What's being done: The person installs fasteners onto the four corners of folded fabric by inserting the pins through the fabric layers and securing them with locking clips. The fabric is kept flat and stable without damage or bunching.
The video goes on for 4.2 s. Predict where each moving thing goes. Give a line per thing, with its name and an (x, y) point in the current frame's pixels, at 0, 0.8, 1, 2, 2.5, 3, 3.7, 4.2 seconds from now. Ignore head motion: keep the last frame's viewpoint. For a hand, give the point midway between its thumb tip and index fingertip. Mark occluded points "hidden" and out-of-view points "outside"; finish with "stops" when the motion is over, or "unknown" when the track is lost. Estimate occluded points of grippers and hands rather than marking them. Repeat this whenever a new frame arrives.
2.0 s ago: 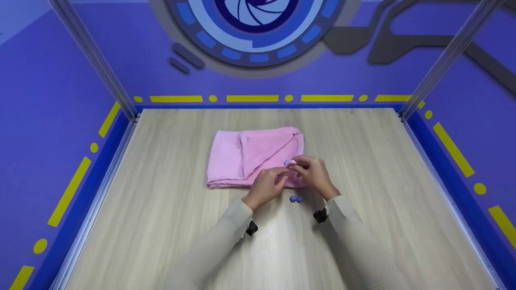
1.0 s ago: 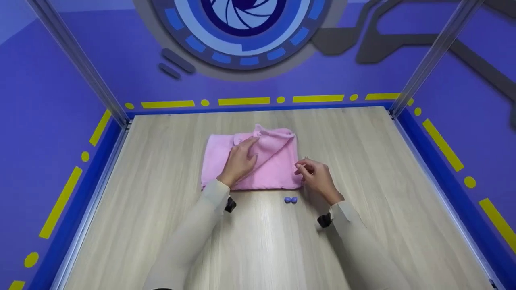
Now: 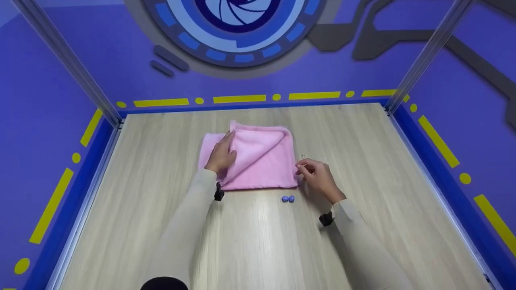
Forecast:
small fastener pin: hidden (302, 161) (302, 161) (302, 161) (301, 161) (303, 160) (318, 161) (324, 166)
left hand: (237, 144) (236, 147) (236, 148) (237, 171) (236, 172) (244, 170) (288, 186) (296, 198)
right hand: (299, 169) (305, 166) (308, 164) (305, 162) (306, 164) (307, 164) (321, 164) (326, 168)

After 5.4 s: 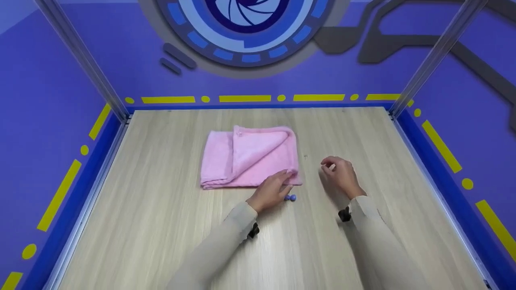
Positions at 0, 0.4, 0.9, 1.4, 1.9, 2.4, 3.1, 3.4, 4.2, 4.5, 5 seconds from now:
blue locking clip: (293, 197) (293, 197) (293, 197) (293, 197) (293, 197) (293, 197) (293, 197) (293, 197) (294, 199) (293, 198) (282, 170)
small fastener pin: (322, 165) (313, 164) (304, 163) (293, 162) (289, 164) hidden hidden hidden hidden hidden hidden
left hand: (296, 182) (291, 176) (286, 174) (285, 174) (285, 173) (286, 173) (286, 174) (287, 176) (296, 204) (297, 202) (289, 171)
right hand: (324, 169) (316, 167) (306, 166) (296, 162) (292, 163) stops

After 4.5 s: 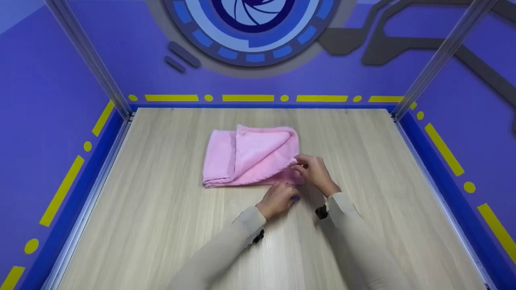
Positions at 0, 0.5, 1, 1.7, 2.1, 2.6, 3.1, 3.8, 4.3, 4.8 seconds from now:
blue locking clip: (294, 198) (285, 170) (275, 163) (279, 163) (279, 163) (280, 163) (282, 164) (283, 162) (283, 162) hidden
left hand: (298, 202) (291, 171) (281, 164) (282, 165) (283, 165) (284, 166) (285, 168) (288, 174) (288, 176) (280, 160)
right hand: (295, 168) (294, 167) (292, 166) (291, 167) (291, 168) (290, 165) (290, 166) (289, 167) (290, 166) (297, 157)

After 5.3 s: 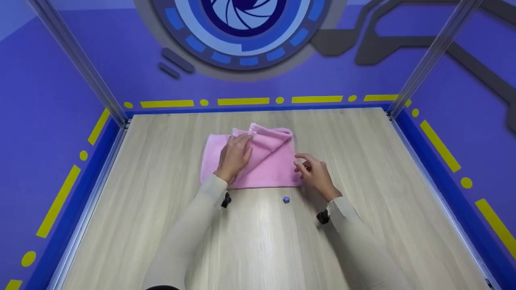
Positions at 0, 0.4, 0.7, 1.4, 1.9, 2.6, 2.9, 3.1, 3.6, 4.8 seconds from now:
small fastener pin: hidden hidden hidden hidden hidden (302, 157) (304, 157) (305, 158) (308, 160) (328, 167)
left hand: (255, 144) (243, 145) (240, 146) (241, 149) (242, 152) (236, 170) (234, 174) (235, 175) (249, 176) (300, 197)
right hand: (297, 163) (298, 164) (299, 166) (302, 166) (307, 165) (307, 160) (308, 162) (309, 163) (312, 164) (331, 170)

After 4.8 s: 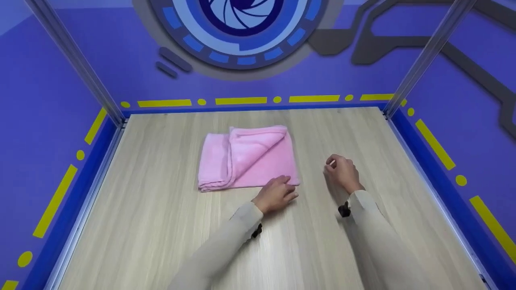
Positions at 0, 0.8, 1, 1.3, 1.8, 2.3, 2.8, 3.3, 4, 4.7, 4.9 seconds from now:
small fastener pin: (325, 165) (317, 165) (311, 165) (299, 166) (286, 165) (283, 164) hidden hidden hidden hidden hidden
left hand: (298, 195) (294, 180) (290, 175) (283, 172) stops
right hand: (329, 168) (321, 169) (315, 168) (303, 168) (290, 167) (287, 167) stops

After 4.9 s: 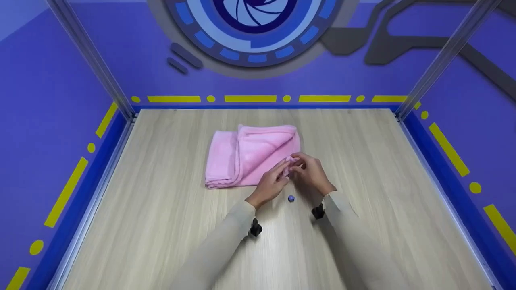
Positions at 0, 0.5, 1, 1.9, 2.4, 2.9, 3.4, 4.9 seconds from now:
blue locking clip: (291, 198) (291, 198) (291, 198) (291, 197) (285, 185) (278, 170) (281, 169) (283, 169)
left hand: (291, 172) (290, 171) (292, 173) (298, 201) (293, 187) (283, 172) stops

